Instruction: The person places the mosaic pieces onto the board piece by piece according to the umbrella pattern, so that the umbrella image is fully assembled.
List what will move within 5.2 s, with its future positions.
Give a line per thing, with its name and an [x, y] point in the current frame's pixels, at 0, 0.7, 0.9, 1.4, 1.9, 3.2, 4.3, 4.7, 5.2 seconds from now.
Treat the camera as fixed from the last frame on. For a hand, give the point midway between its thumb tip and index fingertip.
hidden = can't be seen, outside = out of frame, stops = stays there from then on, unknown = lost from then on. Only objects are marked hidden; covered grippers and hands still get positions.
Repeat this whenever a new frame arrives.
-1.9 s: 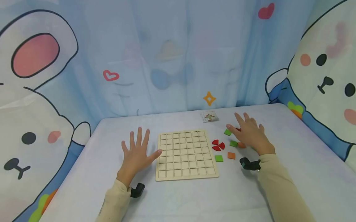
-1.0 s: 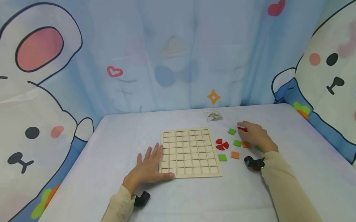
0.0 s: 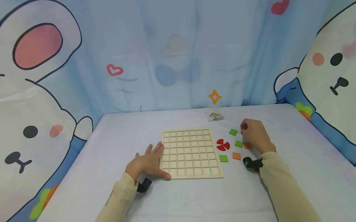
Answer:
red triangle tile: [243, 128] [227, 123] [217, 124] [198, 125] [189, 132] [188, 138] stops
right hand: [249, 129] [236, 120] [227, 121] [207, 123] [198, 130] [197, 135] [212, 124] [245, 118] [254, 128]

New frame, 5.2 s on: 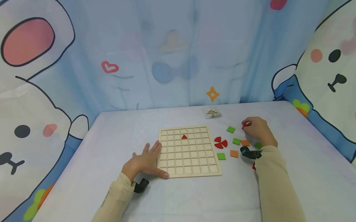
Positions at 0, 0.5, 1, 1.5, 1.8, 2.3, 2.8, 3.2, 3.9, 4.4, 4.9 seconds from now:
red quarter-circle tile: [244, 126] [238, 120] [212, 116] [191, 120] [182, 129] [178, 138] [176, 142] stops
right hand: [251, 126] [246, 118] [222, 114] [202, 118] [192, 126] [188, 134] [188, 138] [188, 138] [188, 140] [187, 141] [189, 138]

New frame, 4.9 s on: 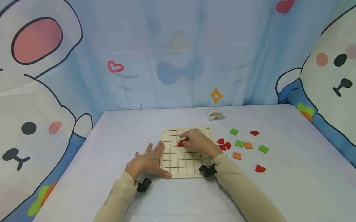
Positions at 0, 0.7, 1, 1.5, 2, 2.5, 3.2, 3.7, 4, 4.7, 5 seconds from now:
green square tile: [234, 131] [234, 131] [234, 131] [234, 131] [234, 131] [233, 132] [222, 124] [202, 128] [192, 135] [188, 141] [187, 142]
right hand: [192, 139] [208, 126] [220, 122] [234, 124] [242, 131] [243, 130] [230, 122] [213, 126] [203, 133] [199, 139] [198, 139]

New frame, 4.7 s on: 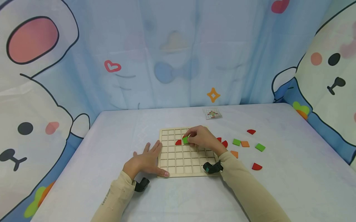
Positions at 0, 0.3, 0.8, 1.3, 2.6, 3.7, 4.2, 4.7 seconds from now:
red quarter-circle tile: [251, 131] [251, 131] [251, 131] [251, 131] [251, 131] [249, 131] [242, 128] [235, 125]
right hand: [196, 138] [196, 138] [198, 138] [197, 139] [221, 120] [258, 132] [258, 129] [245, 123]

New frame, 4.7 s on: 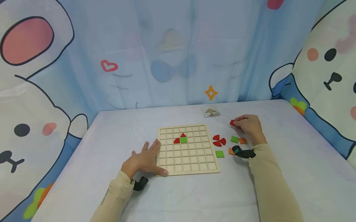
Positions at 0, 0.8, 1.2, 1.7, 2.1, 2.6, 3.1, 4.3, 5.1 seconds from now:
red quarter-circle tile: [233, 123] [206, 124] [196, 130] [190, 137] [190, 139] stops
right hand: [243, 121] [216, 123] [206, 128] [201, 135] [200, 137] [201, 137] [201, 137] [216, 127] [237, 128]

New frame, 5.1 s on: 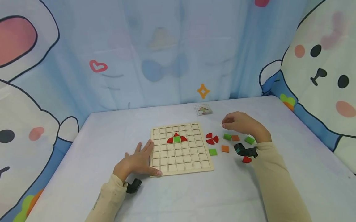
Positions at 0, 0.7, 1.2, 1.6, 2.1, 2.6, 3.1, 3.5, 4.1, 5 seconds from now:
red quarter-circle tile: [209, 136] [209, 136] [208, 135] [207, 134] [199, 130] [191, 131] [178, 133] [164, 136] [163, 144] [163, 147]
right hand: [230, 125] [219, 129] [218, 134] [216, 133] [209, 129] [201, 130] [188, 131] [174, 133] [173, 140] [174, 145]

